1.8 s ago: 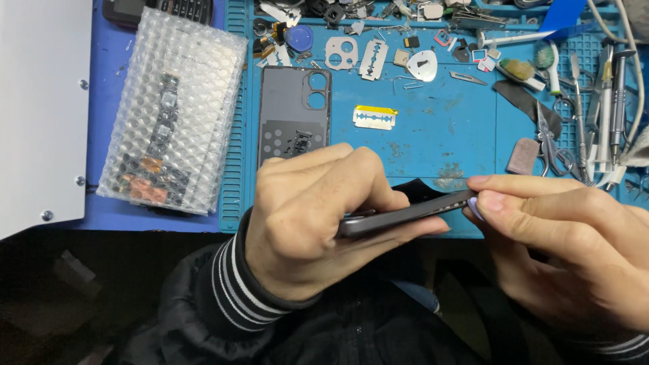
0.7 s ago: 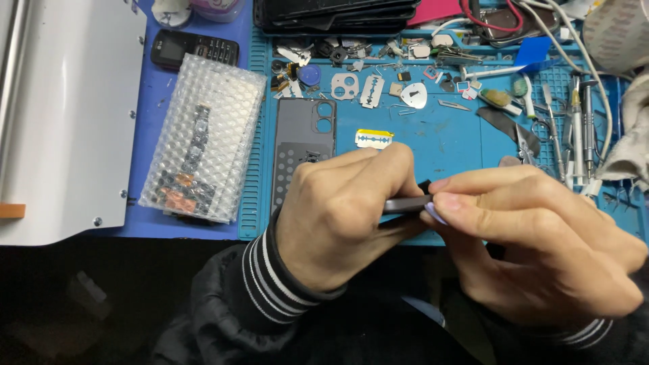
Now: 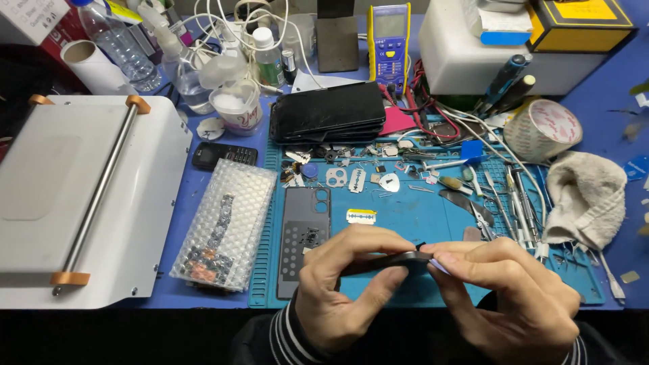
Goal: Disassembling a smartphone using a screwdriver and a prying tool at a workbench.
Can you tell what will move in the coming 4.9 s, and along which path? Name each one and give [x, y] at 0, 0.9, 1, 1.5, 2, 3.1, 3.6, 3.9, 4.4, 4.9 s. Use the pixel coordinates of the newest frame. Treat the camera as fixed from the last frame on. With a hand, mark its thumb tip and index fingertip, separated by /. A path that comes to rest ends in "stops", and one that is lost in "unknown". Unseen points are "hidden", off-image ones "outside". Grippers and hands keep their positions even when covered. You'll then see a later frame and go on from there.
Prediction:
dark gray smartphone: [385, 263] [406, 246] [404, 244] [408, 248] [410, 246] [408, 250] [413, 247] [408, 240] [418, 239] [407, 251]
purple plastic pry pick: [438, 267] [453, 258] [454, 257] [462, 259] [464, 254] [463, 253] [447, 250] [440, 243] [446, 248] [453, 253]
left hand: [402, 277]/[402, 246] [432, 245]/[423, 238] [430, 243]/[423, 238] [433, 246]/[423, 242] [436, 246]/[427, 240] [433, 248]/[419, 251] [403, 254]/[422, 222] [392, 255]/[408, 209] [412, 237]/[424, 244] [418, 241]/[423, 250]
right hand: [429, 271]/[443, 263] [441, 259]/[467, 257] [442, 260]/[467, 257] [445, 261]/[476, 261] [448, 258]/[481, 260] [458, 251]/[483, 256] [457, 243]/[454, 247] [458, 233]/[445, 239] [460, 265]/[449, 251] [456, 282]/[442, 256]

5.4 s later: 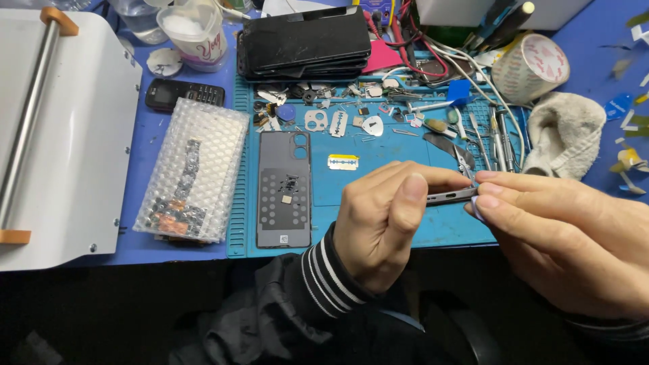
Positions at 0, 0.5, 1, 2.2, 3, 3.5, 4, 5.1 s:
dark gray smartphone: [446, 197] [451, 193] [467, 192] [456, 188] [468, 206] [422, 198] [422, 197] [428, 201]
purple plastic pry pick: [476, 207] [471, 203] [489, 197] [493, 193] [497, 224] [489, 223] [490, 219] [494, 217]
left hand: [422, 180]/[461, 189] [433, 171]/[464, 188] [450, 170]/[472, 189] [472, 184]/[466, 164] [451, 207]/[448, 194] [490, 201]/[484, 190] [492, 196]/[485, 192] [484, 199]/[489, 186]
right hand: [476, 211]/[480, 202] [471, 207]/[479, 198] [486, 212]/[498, 182] [499, 195]/[505, 180] [484, 226]/[500, 225] [477, 225]/[492, 225] [478, 221]/[496, 225] [483, 210]/[503, 218]

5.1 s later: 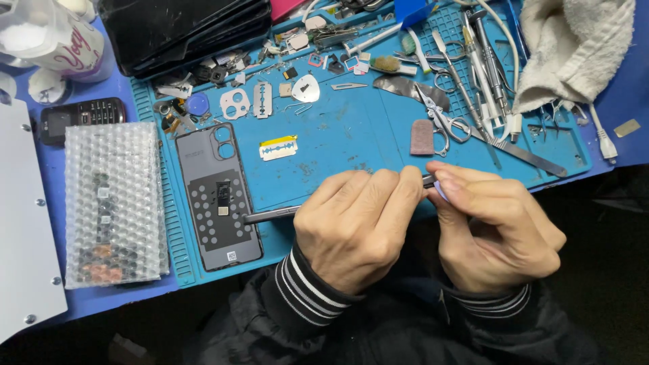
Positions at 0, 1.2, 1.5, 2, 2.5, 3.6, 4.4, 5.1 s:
dark gray smartphone: [340, 201] [335, 202] [323, 204] [311, 206] [295, 206] [284, 210] [267, 228] [275, 229]
purple plastic pry pick: [441, 191] [428, 197] [419, 196] [403, 194] [386, 192] [351, 204] [350, 210] [351, 211]
left hand: [414, 182]/[415, 164] [366, 194]/[352, 181] [360, 191]/[353, 177] [352, 187]/[352, 181] [287, 232]/[243, 173] [268, 194]/[260, 203] [228, 226]/[279, 220] [244, 221]/[279, 224]
right hand: [429, 181]/[451, 192] [428, 191]/[433, 185] [422, 221]/[407, 194] [390, 221]/[386, 198] [390, 192]/[389, 183] [346, 201]/[353, 197] [343, 204]/[352, 200] [342, 206]/[355, 202]

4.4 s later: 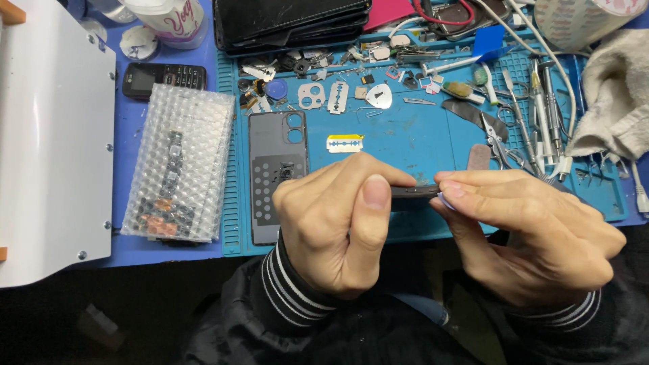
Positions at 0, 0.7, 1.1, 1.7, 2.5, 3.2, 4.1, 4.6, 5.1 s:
dark gray smartphone: [406, 192] [416, 193] [420, 196] [434, 198] [435, 186] [435, 176] [458, 178] [456, 183] [435, 185]
purple plastic pry pick: [445, 201] [448, 201] [445, 205] [452, 207] [481, 211] [517, 183] [516, 183] hidden hidden
left hand: [380, 181]/[408, 189] [395, 179]/[413, 191] [403, 185]/[422, 191] [416, 188]/[423, 197] [479, 185]/[443, 211] [473, 162]/[458, 172] [491, 161]/[478, 177] [420, 176]/[476, 175] [423, 173]/[452, 199]
right hand: [434, 196]/[455, 190] [434, 197]/[459, 192] [430, 201]/[458, 195] [436, 194]/[467, 203] [458, 203]/[496, 202] [487, 187]/[545, 186] [520, 189]/[535, 176] [516, 202]/[498, 192] [451, 192]/[441, 204]

